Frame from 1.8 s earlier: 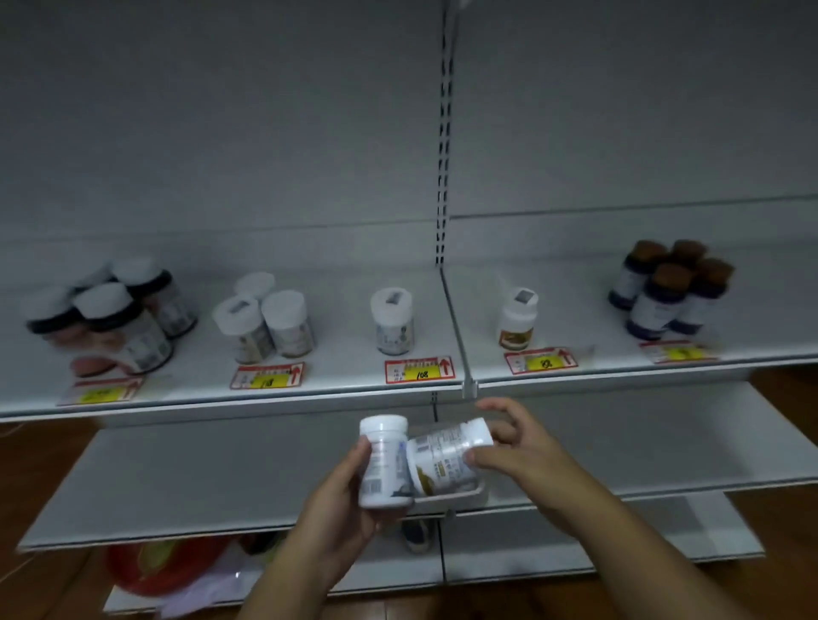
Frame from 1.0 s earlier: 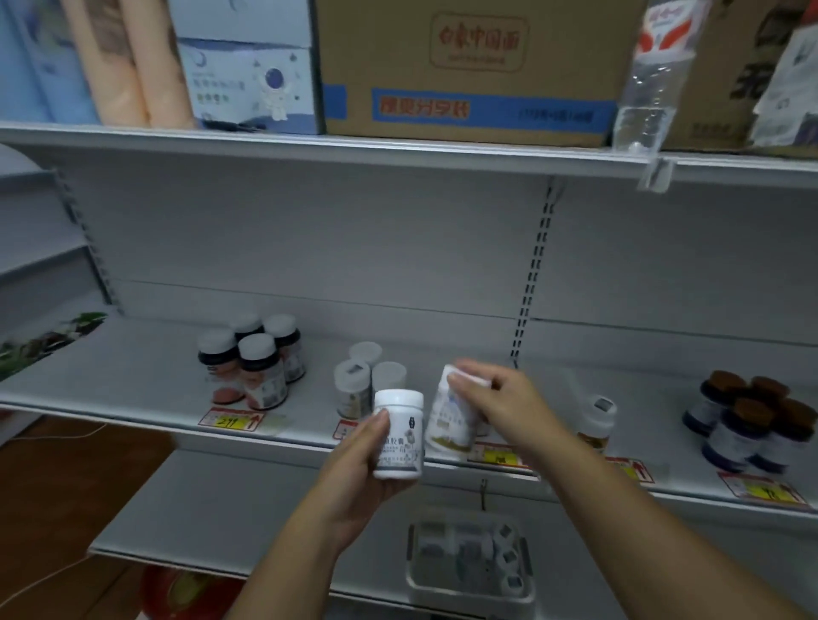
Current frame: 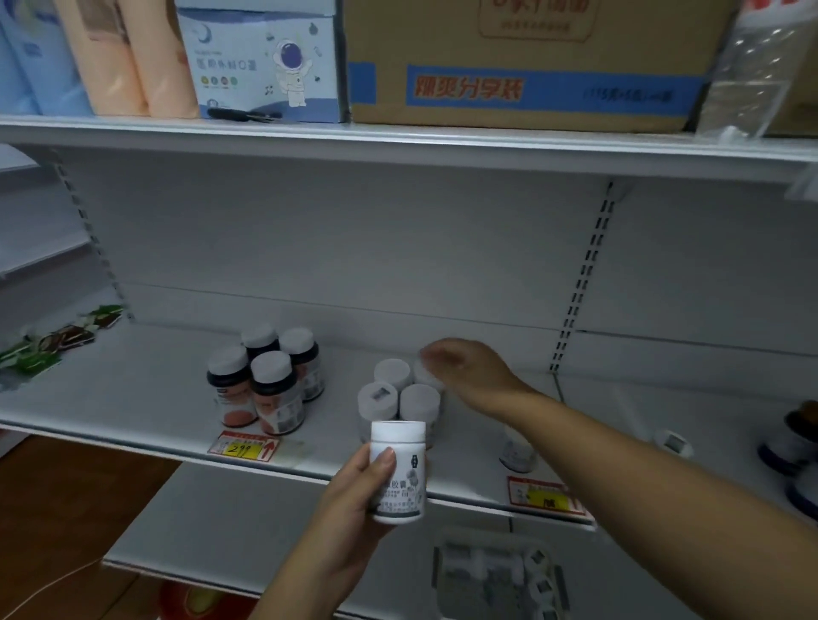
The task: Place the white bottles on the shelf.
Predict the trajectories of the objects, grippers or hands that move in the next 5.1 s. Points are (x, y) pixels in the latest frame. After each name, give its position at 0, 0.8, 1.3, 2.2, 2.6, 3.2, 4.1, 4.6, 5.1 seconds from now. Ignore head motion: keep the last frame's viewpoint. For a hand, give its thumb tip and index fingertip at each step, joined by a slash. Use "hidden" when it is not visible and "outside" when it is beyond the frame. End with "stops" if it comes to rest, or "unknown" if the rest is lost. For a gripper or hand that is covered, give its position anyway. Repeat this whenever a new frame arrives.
white jar with grey label: (397, 472) (560, 436) (555, 440) stops
white jar with grey label: hidden (534, 599) hidden hidden (474, 572) (507, 598) (581, 480) (607, 459) (594, 446)
white jar with grey label: hidden (578, 607) (535, 584) (500, 566) (492, 579) (572, 608) (645, 494) (673, 466) (652, 461)
left hand: (398, 462)/(418, 441) (495, 493)/(497, 480) (513, 604)/(483, 531) (466, 575)/(474, 542) (461, 572)/(463, 539) (519, 619)/(508, 587) (564, 448)/(585, 446) (581, 434)/(598, 435) (571, 434)/(581, 427)
right hand: (424, 363)/(416, 359) (572, 440)/(559, 393) (558, 580)/(532, 529) (515, 592)/(508, 562) (500, 569)/(502, 558) outside/(562, 575) (647, 429)/(583, 439) (688, 414)/(604, 423) (660, 419)/(597, 411)

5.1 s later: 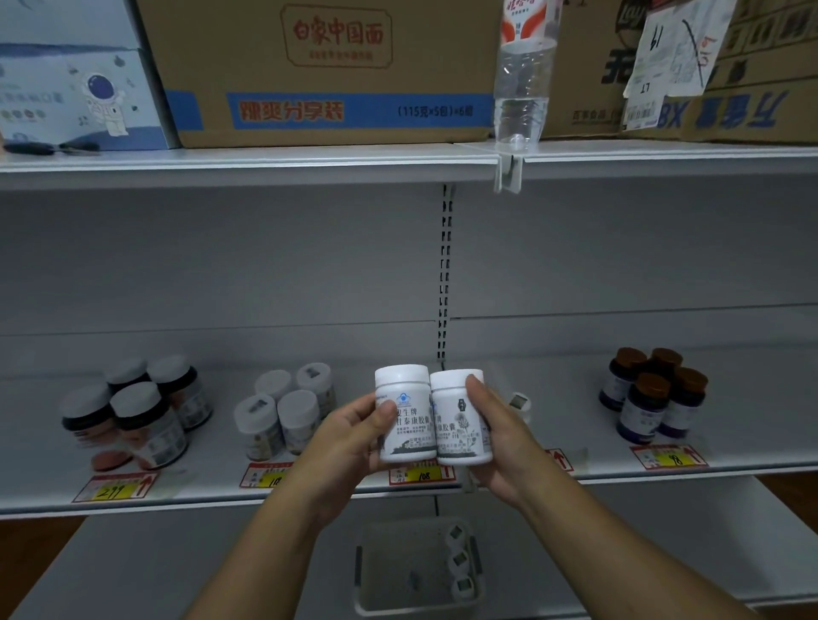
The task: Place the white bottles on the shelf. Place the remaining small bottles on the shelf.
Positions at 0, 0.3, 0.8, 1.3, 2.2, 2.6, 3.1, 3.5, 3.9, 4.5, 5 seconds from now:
white jar with grey label: (405, 413) (376, 338) (389, 347) (402, 375) (400, 382) stops
white jar with grey label: (460, 417) (457, 344) (440, 352) (431, 378) stops
small white bottle with orange label: (459, 562) (459, 562) (459, 562) (459, 562) (459, 562) (459, 562) (457, 561) (451, 561) (448, 569) (495, 469) (526, 406)
small white bottle with orange label: (463, 588) (463, 588) (463, 588) (463, 588) (463, 588) (463, 588) (458, 590) (475, 593) (497, 598) (551, 479) (602, 422)
left hand: (393, 407)/(412, 400) (376, 341)/(358, 299) (390, 360)/(394, 328) (409, 368)/(407, 357) (433, 552)/(427, 521) (436, 589)/(435, 538) (447, 558)/(463, 530) (450, 561)/(454, 539) (456, 564)/(454, 564) (496, 441)/(510, 417) (508, 368)/(532, 365)
right hand: (463, 380)/(431, 384) (467, 319)/(467, 293) (440, 342)/(444, 316) (424, 366)/(427, 358) (490, 585)/(467, 547) outside/(492, 595) (463, 592)/(461, 575) unknown

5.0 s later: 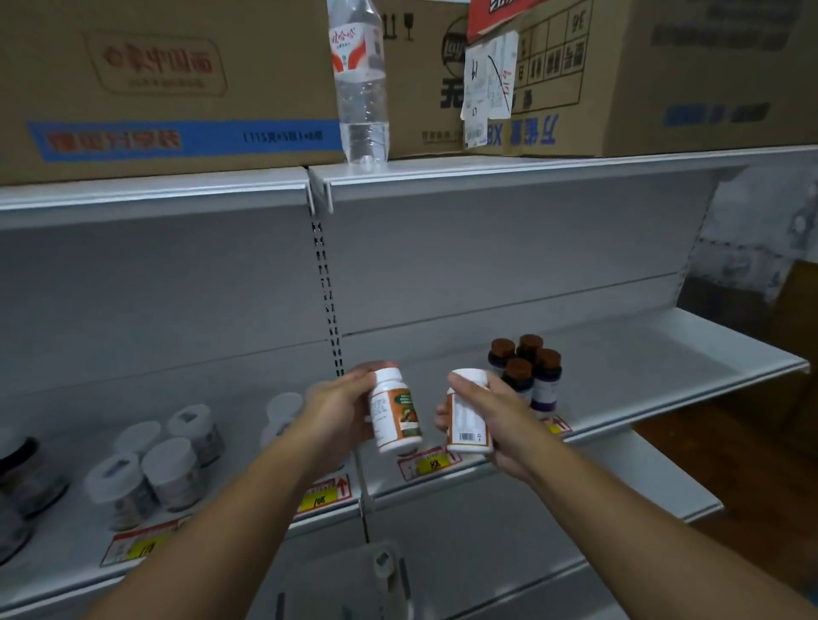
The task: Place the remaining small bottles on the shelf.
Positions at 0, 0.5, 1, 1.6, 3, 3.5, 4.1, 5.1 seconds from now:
small white bottle with orange label: (394, 410) (422, 397) (436, 389) (435, 413) stops
small white bottle with orange label: (469, 410) (469, 395) (508, 384) (468, 343) (393, 393) stops
small white bottle with orange label: (385, 568) (385, 568) (385, 568) (385, 568) (385, 568) (379, 572) (433, 533) (422, 378)
left hand: (375, 377)/(399, 370) (418, 366)/(425, 358) (437, 367)/(430, 355) (428, 381)/(404, 355) (366, 608)/(355, 561) (338, 602)/(335, 559) (395, 572)/(406, 515) (409, 421)/(394, 394)
right hand: (449, 381)/(446, 384) (457, 361)/(440, 375) (505, 346)/(486, 360) (455, 316)/(461, 320) (387, 610)/(376, 577) (378, 581)/(376, 560) (436, 535)/(429, 498) (413, 384)/(408, 372)

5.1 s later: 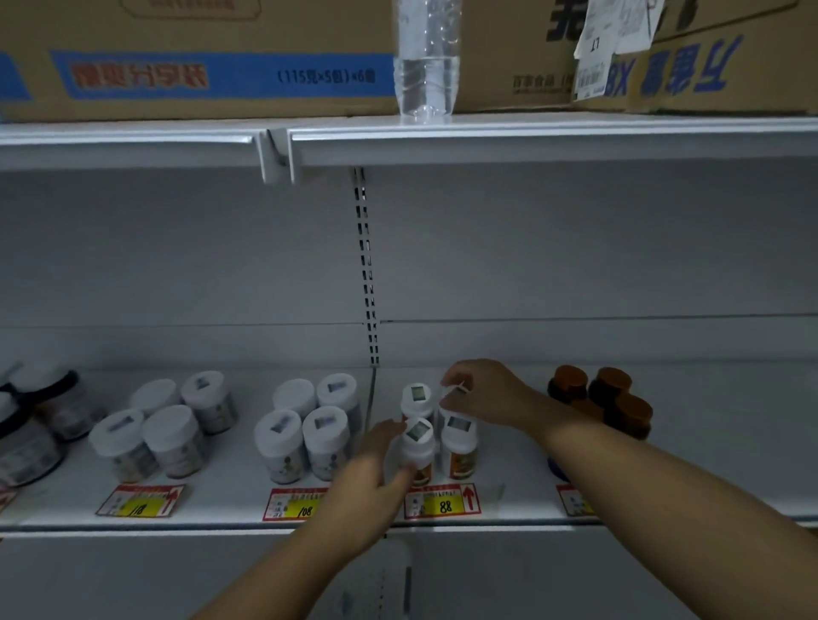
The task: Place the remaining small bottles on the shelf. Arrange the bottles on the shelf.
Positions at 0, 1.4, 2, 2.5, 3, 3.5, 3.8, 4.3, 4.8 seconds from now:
four dark bottles with orange caps: (598, 407) (598, 407) (577, 426) (577, 427) (591, 424) stops
left hand: (418, 455)/(410, 414) (554, 388)/(542, 366) (565, 388)/(593, 396) (563, 390)/(565, 386) (557, 385)/(582, 393) (392, 417)/(403, 397) (394, 402)/(387, 384) (415, 404)/(422, 391) (412, 401)/(422, 387)
right hand: (442, 402)/(441, 384) (677, 378)/(656, 368) (644, 392)/(595, 382) (641, 395)/(595, 387) (658, 382)/(612, 374) (543, 391)/(498, 380) (466, 389)/(455, 382) (462, 398)/(441, 401) (466, 394)/(441, 395)

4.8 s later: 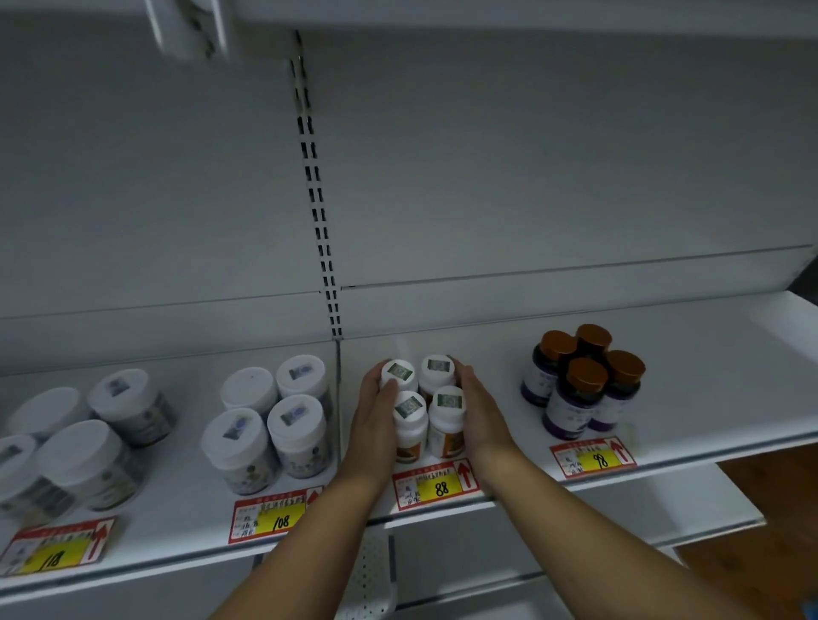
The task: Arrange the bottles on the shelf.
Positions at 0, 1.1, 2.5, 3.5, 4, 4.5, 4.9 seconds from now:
white jar with gold label: (132, 407) (132, 407) (132, 407) (112, 412) stops
white jar with gold label: (26, 482) (26, 482) (26, 482) (45, 474) (33, 475) stops
left hand: (393, 378)/(402, 362) (230, 411)/(237, 384) (82, 480)/(107, 440) (46, 427)/(35, 388) outside outside outside
right hand: (453, 365)/(424, 368) (304, 383)/(306, 355) (256, 459)/(257, 390) (82, 409)/(128, 382) outside/(49, 365) outside outside

